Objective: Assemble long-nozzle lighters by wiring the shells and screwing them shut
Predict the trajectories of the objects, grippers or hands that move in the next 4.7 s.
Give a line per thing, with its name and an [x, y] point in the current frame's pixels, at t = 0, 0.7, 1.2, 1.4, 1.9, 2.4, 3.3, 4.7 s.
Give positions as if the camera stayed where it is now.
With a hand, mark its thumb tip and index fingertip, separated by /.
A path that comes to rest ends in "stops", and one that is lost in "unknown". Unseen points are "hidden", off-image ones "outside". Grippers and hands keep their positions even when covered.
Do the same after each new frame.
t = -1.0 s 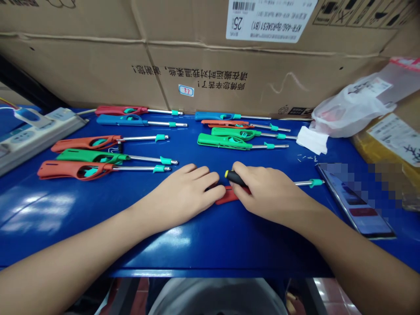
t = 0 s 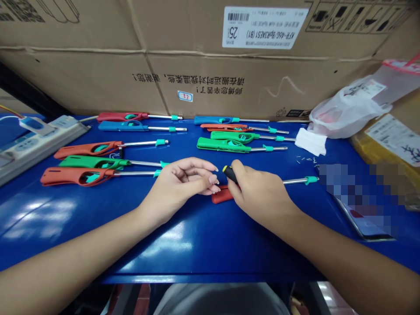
black and yellow screwdriver: [231, 173] [292, 152] [292, 145] [291, 147] [290, 147] [287, 149] [284, 153] [256, 159]
red long-nozzle lighter: [223, 195] [244, 189] [240, 187] [239, 187] [238, 186] [237, 186] [238, 186] [228, 190]
small metal screw: hidden hidden hidden hidden [222, 187] [223, 191] [221, 190] [207, 189]
left hand: [220, 178]/[215, 170] [223, 183]/[217, 175] [222, 186]/[219, 180] [224, 186]/[218, 182] [223, 192]/[212, 179] [226, 198]/[213, 181] [222, 194]/[205, 184] [205, 179]/[210, 176]
right hand: [236, 179]/[235, 176] [290, 118]/[270, 137] [326, 113]/[284, 129] [325, 116]/[282, 128] [326, 118]/[282, 132] [323, 112]/[284, 132] [300, 125]/[281, 145] [241, 172]/[245, 142]

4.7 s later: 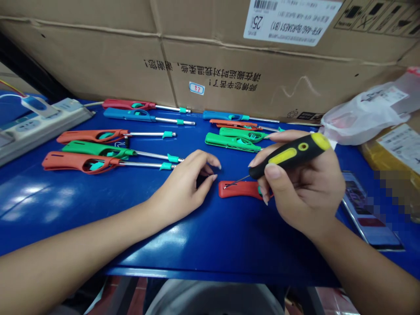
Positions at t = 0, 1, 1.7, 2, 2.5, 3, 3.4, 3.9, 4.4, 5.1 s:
black and yellow screwdriver: [282, 158] [273, 164] [244, 147] [249, 143] [254, 152] [258, 156] [259, 154] [263, 161] [255, 154] [258, 156]
red long-nozzle lighter: [248, 189] [242, 190] [233, 191] [239, 192] [245, 192] [247, 192] stops
left hand: [215, 175]/[221, 173] [226, 197]/[229, 184] [224, 196]/[228, 186] [225, 197]/[227, 185] [225, 198]/[227, 185] [227, 199]/[227, 187] [227, 199]/[227, 186] [227, 197]/[228, 184] [227, 199]/[232, 186] [227, 197]/[234, 185]
right hand: [262, 170]/[272, 139] [252, 179]/[261, 149] [225, 161]/[231, 133] [231, 158]/[249, 109] [240, 164]/[248, 126] [252, 168]/[243, 124] [253, 166]/[243, 124] [239, 176]/[239, 130] [251, 166]/[247, 104] [253, 168]/[251, 102]

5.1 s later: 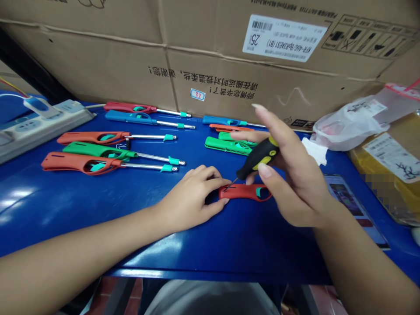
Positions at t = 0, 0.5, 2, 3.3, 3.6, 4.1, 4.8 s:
black and yellow screwdriver: [257, 158] [262, 165] [257, 164] [251, 162] [255, 164] [250, 167] [250, 163]
right hand: [253, 170]/[252, 111] [246, 170]/[244, 149] [243, 173]/[242, 142] [250, 171]/[244, 135] [248, 174]/[240, 143] [253, 175]/[236, 142] [250, 172]/[232, 138]

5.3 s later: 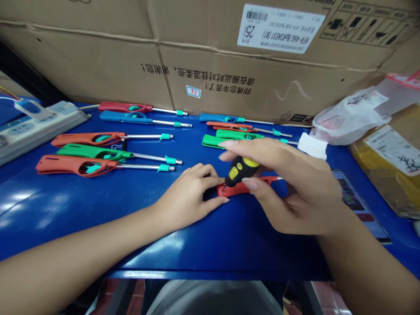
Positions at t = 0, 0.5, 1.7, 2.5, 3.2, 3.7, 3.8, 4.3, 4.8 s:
black and yellow screwdriver: [240, 171] [289, 139] [245, 163] stops
red long-nozzle lighter: [243, 188] [244, 188] [223, 185] [219, 173] [225, 188] [224, 193] [224, 192] [226, 186] [232, 182]
left hand: [228, 198]/[230, 187] [222, 199]/[227, 185] [202, 189]/[205, 189] [221, 182]/[197, 188] [233, 199]/[210, 205] [228, 204]/[205, 207] [227, 203]/[204, 206] [226, 194]/[214, 197] [221, 191]/[223, 184]
right hand: [248, 177]/[224, 151] [295, 147]/[315, 107] [289, 193]/[280, 179] [290, 173]/[284, 179] [254, 194]/[254, 199] [253, 199]/[259, 209] [252, 199]/[258, 208] [262, 190]/[259, 195] [266, 185]/[256, 180]

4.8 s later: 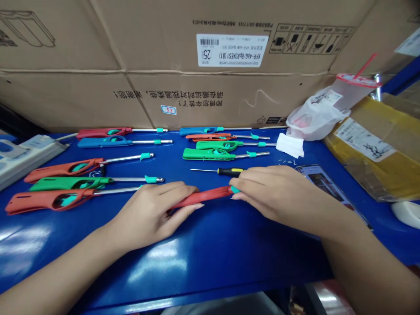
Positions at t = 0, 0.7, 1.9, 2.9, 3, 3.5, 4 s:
red long-nozzle lighter: [207, 195] [205, 208] [192, 220] [193, 224] [193, 220] [198, 192] [202, 193]
left hand: [196, 207]/[198, 198] [206, 214]/[203, 209] [209, 230]/[200, 245] [217, 244]/[198, 250] [216, 239]/[203, 246] [197, 204]/[202, 188] [199, 205]/[201, 189]
right hand: [237, 195]/[232, 190] [229, 205]/[222, 208] [223, 211]/[219, 221] [229, 218]/[221, 232] [228, 217]/[222, 229] [227, 189]/[221, 183] [224, 190]/[223, 190]

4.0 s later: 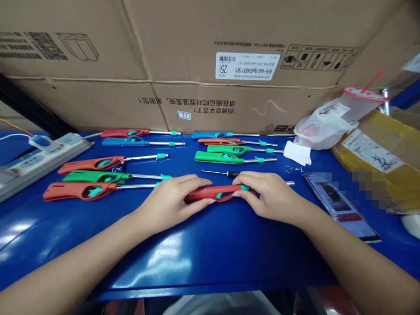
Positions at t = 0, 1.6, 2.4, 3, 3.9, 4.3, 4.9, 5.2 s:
black and yellow screwdriver: [231, 174] [232, 173] [253, 178] [248, 171] stops
red long-nozzle lighter: [213, 192] hidden [212, 132] stops
green long-nozzle lighter body: [221, 158] [221, 158] [228, 161] [230, 203] [221, 209] stops
green lighter shell cover: [217, 156] [217, 156] [224, 158] [226, 200] [218, 189] stops
right hand: [235, 190]/[233, 191] [238, 182]/[233, 175] [261, 179]/[255, 178] [257, 174]/[241, 168] [238, 189]/[242, 194] [241, 186]/[241, 185] [239, 197]/[242, 198] [239, 212]/[245, 210]

